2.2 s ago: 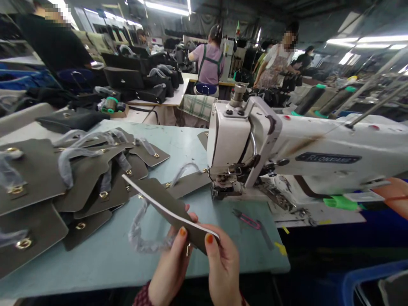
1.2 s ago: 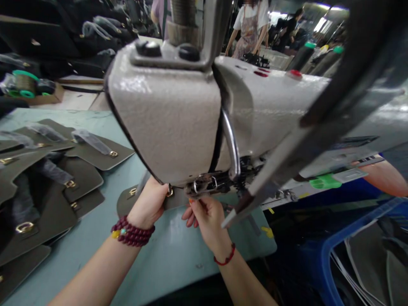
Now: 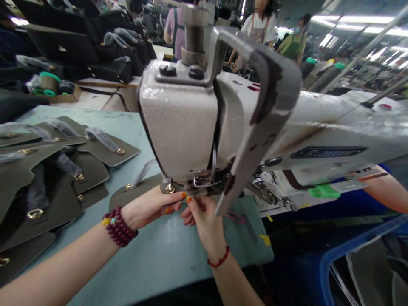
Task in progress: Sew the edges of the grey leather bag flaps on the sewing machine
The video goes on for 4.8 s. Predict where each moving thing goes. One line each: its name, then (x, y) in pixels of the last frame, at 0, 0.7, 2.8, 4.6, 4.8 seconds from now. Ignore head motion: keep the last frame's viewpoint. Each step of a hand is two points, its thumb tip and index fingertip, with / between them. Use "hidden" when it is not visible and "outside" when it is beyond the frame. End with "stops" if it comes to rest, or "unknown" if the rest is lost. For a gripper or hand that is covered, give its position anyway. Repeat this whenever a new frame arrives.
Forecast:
grey leather bag flap with wrapped handle: (173, 189) (170, 184) hidden (151, 208) (151, 208)
grey leather bag flap with wrapped handle: (135, 191) (135, 191) (135, 191) (132, 101) hidden
right hand: (188, 196)/(185, 211) (189, 206)/(184, 215) (212, 222)/(206, 227) (238, 225)/(235, 220) (223, 217)/(219, 208)

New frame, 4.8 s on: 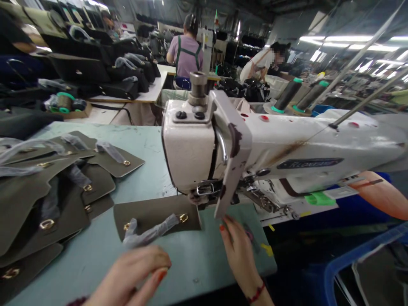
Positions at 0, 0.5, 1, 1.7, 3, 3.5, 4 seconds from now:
grey leather bag flap with wrapped handle: (157, 217) (138, 221) (137, 224) (144, 219) (135, 219) (140, 209) (152, 198)
left hand: (154, 265)/(171, 254) (178, 222)/(185, 199) (180, 219)/(184, 199) (183, 216)/(174, 210) (185, 209)/(183, 204) unknown
right hand: (224, 225)/(220, 216) (191, 218)/(182, 217) (194, 215)/(187, 227) (201, 216)/(190, 223) (193, 217)/(182, 225) (193, 208)/(184, 220) (192, 200)/(187, 222)

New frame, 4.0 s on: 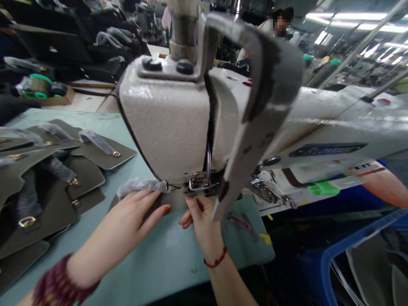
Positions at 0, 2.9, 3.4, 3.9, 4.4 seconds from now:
grey leather bag flap with wrapped handle: (143, 192) (148, 237) (145, 226) (159, 251) (184, 253)
left hand: (164, 212)/(167, 203) (184, 216)/(191, 224) unknown
right hand: (188, 193)/(184, 216) (197, 206)/(190, 210) (176, 198)/(167, 206) (183, 201)/(182, 219) (191, 212)/(202, 230)

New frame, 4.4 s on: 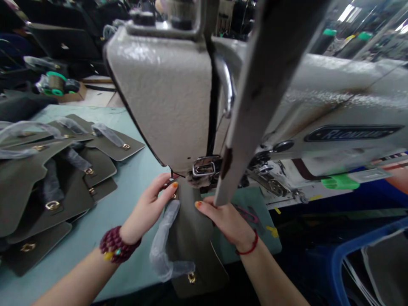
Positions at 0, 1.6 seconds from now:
right hand: (197, 201)/(207, 219) (197, 201)/(196, 218)

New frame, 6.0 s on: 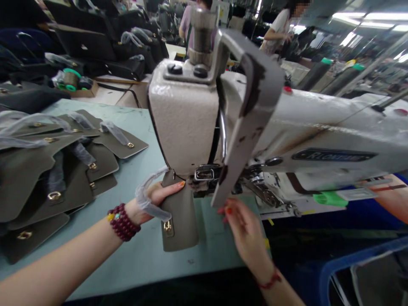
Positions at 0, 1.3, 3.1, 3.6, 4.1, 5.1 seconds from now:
grey leather bag flap with wrapped handle: (179, 212) (179, 207) (184, 204) stops
left hand: (185, 186)/(191, 183) (189, 183)/(183, 185) (189, 190)/(185, 184) (192, 192)/(192, 194) (191, 190)/(189, 183) (193, 186)/(192, 176)
right hand: (235, 200)/(227, 200) (191, 191)/(192, 209) unknown

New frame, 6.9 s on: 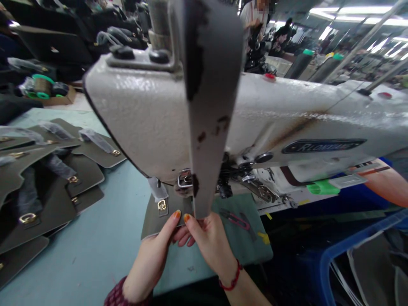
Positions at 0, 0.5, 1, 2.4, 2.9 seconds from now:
grey leather bag flap with wrapped handle: (164, 211) (164, 208) (160, 197) hidden (150, 201)
left hand: (179, 211)/(184, 218) (179, 211)/(185, 221) (178, 198)/(186, 207) unknown
right hand: (184, 212)/(179, 233) (185, 211)/(182, 228) (183, 196)/(177, 210) (196, 205)/(195, 222) (180, 196)/(185, 217)

